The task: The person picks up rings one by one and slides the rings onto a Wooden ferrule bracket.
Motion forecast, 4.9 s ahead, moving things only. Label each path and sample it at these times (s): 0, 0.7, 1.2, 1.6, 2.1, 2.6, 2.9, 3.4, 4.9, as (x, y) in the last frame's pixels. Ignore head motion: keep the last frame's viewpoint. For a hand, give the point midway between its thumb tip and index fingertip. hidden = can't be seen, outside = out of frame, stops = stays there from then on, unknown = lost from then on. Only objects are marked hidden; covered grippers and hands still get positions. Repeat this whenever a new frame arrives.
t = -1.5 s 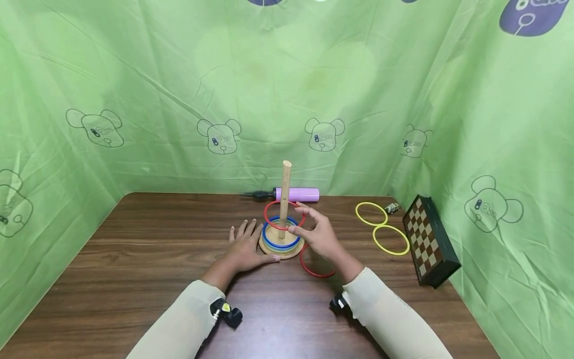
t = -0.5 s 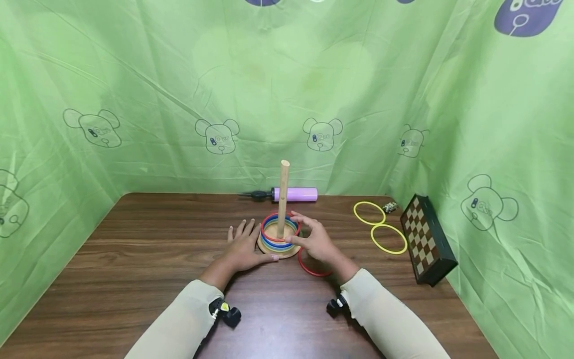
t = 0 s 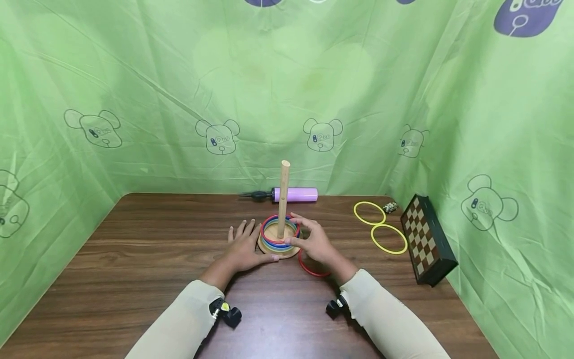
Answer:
red plastic ring: (317, 259) (317, 259) (317, 259) (317, 259) (317, 259) (317, 259) (318, 259) (317, 261) (320, 239)
right hand: (285, 232) (286, 235) (286, 233) (295, 234) (307, 245) (317, 260) (319, 266) (319, 269) (320, 247)

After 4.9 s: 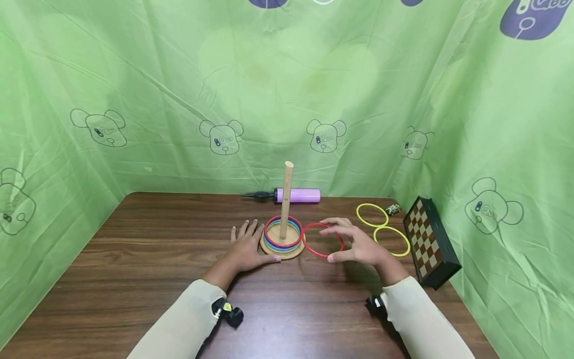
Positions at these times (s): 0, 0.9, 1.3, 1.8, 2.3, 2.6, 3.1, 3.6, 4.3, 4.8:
red plastic ring: (323, 240) (323, 217) (327, 200) (324, 183) (305, 172) (296, 180) (291, 199) (289, 212) (286, 221) (284, 226)
right hand: (323, 248) (320, 223) (323, 206) (320, 190) (301, 181) (293, 187) (288, 204) (286, 216) (282, 224) (281, 228)

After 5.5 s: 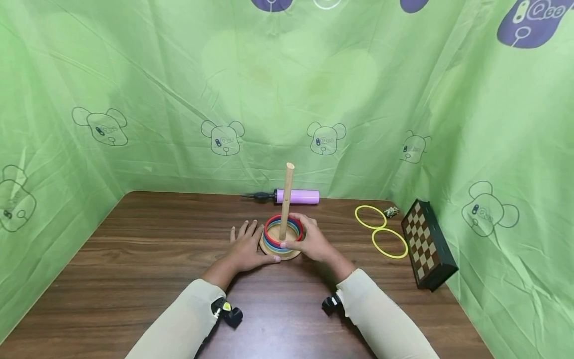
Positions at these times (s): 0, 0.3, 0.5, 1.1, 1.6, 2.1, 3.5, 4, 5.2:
right hand: (282, 230) (283, 232) (283, 232) (298, 225) (327, 217) (347, 212) (366, 217) (365, 219) (361, 215)

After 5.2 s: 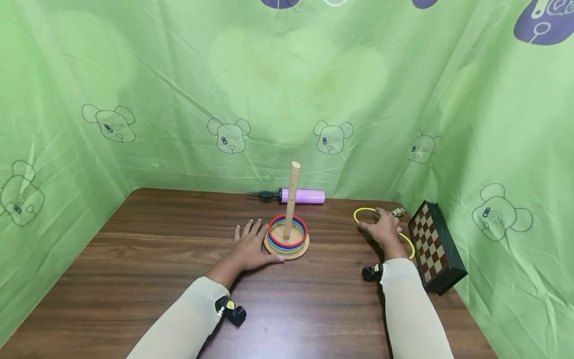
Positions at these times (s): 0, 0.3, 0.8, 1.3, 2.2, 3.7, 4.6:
yellow plastic ring: (369, 218) (362, 216) (342, 210) (333, 204) (327, 183) (296, 201) (292, 220)
right hand: (367, 216) (362, 213) (340, 210) (329, 203) (322, 181) (293, 201) (289, 222)

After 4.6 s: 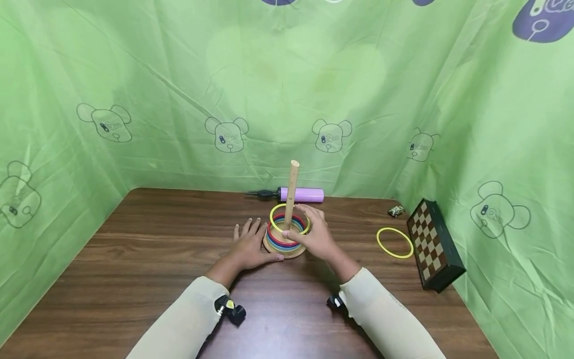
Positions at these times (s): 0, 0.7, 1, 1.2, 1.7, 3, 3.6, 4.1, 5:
right hand: (288, 221) (286, 226) (285, 228) (285, 228) (285, 230) (328, 221) (359, 226) (371, 230) (373, 233)

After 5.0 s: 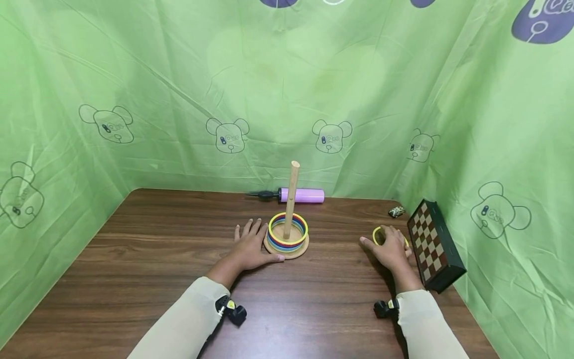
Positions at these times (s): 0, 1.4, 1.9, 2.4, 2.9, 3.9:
yellow plastic ring: (390, 239) (370, 229) (348, 216) (335, 205) (329, 187) (305, 172)
right hand: (373, 234) (370, 228) (346, 215) (331, 204) (327, 185) (301, 170)

